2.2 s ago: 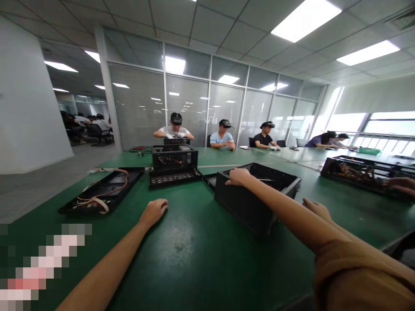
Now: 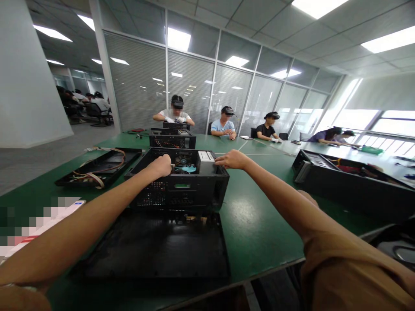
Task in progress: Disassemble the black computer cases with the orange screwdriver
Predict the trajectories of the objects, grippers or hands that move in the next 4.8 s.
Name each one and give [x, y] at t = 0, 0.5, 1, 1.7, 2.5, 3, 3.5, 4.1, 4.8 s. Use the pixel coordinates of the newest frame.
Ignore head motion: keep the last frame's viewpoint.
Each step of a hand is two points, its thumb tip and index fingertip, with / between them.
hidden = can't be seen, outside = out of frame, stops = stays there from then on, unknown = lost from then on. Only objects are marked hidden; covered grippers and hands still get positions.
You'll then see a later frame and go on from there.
orange screwdriver: hidden hidden hidden [214, 202] [220, 173] [224, 183] [215, 183] [215, 184] [212, 184]
black computer case with teal fan: [178, 179] [179, 171] stops
black front panel: [159, 244] [159, 244] [173, 227] [171, 220] [162, 218] [156, 220] [161, 219] [165, 219] [160, 220]
left hand: [169, 167]/[167, 163] [171, 151]/[169, 149] [162, 238]/[165, 238] [148, 225]/[151, 223] [201, 201]/[203, 203] [205, 205]/[206, 207] [206, 204]/[207, 205] [206, 204]/[206, 205] [205, 202]/[204, 203]

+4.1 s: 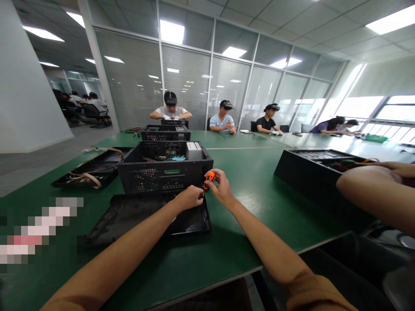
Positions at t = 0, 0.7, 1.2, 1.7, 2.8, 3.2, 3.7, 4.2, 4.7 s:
right hand: [207, 182]/[211, 172] [207, 182]/[204, 171] [205, 185]/[202, 174] [204, 184]/[204, 175] [208, 180]/[206, 172] [212, 177]/[208, 169] [211, 178]/[208, 171] [210, 179]/[212, 169] [209, 179]/[210, 168]

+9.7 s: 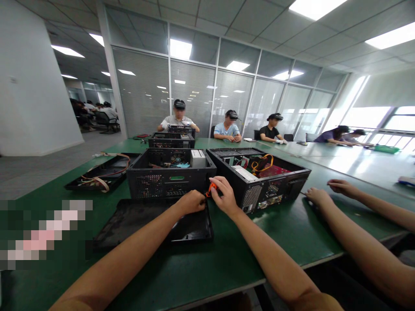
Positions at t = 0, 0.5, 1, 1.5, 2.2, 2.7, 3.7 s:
orange screwdriver: [211, 187] [211, 187] [209, 190] [211, 185] [211, 186] [211, 186] [208, 215]
left hand: [203, 204]/[201, 207] [202, 205]/[202, 206] [202, 205]/[202, 206] [202, 205]/[202, 207] [202, 205]/[202, 207] [201, 204]/[202, 206] [171, 188]/[171, 189]
right hand: [213, 190]/[209, 180] [211, 190]/[209, 177] [213, 191]/[207, 184] [213, 189]/[211, 177] [214, 189]/[210, 179] [213, 189]/[210, 179] [167, 240]/[180, 233]

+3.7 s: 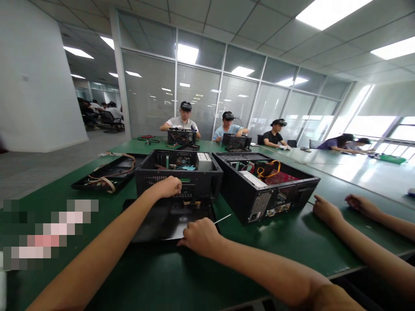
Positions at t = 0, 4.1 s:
orange screwdriver: [217, 221] [186, 164]
black computer case with teal fan: [180, 174] [184, 144]
black front panel: [167, 220] [192, 151]
left hand: [179, 191]/[178, 192] [169, 174]/[170, 177]
right hand: [176, 246]/[188, 239] [183, 159]/[184, 160]

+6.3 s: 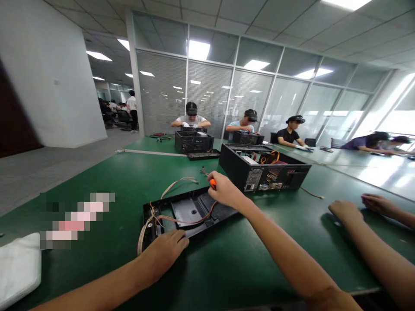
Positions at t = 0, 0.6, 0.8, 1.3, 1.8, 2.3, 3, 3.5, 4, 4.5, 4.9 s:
orange screwdriver: [212, 182] [199, 180] [205, 177] [187, 180] [188, 183] [183, 187] stops
black front panel with ribbon cables: [169, 197] [206, 233] [206, 230] [216, 230] stops
right hand: [214, 188]/[210, 182] [197, 172]/[199, 167] [199, 174]/[204, 174] [184, 176]/[186, 176] [184, 185]/[187, 171] [180, 189]/[183, 170] [185, 187]/[181, 176] [184, 190]/[178, 181] [184, 189]/[180, 180] [181, 189]/[181, 181] [185, 187]/[183, 179]

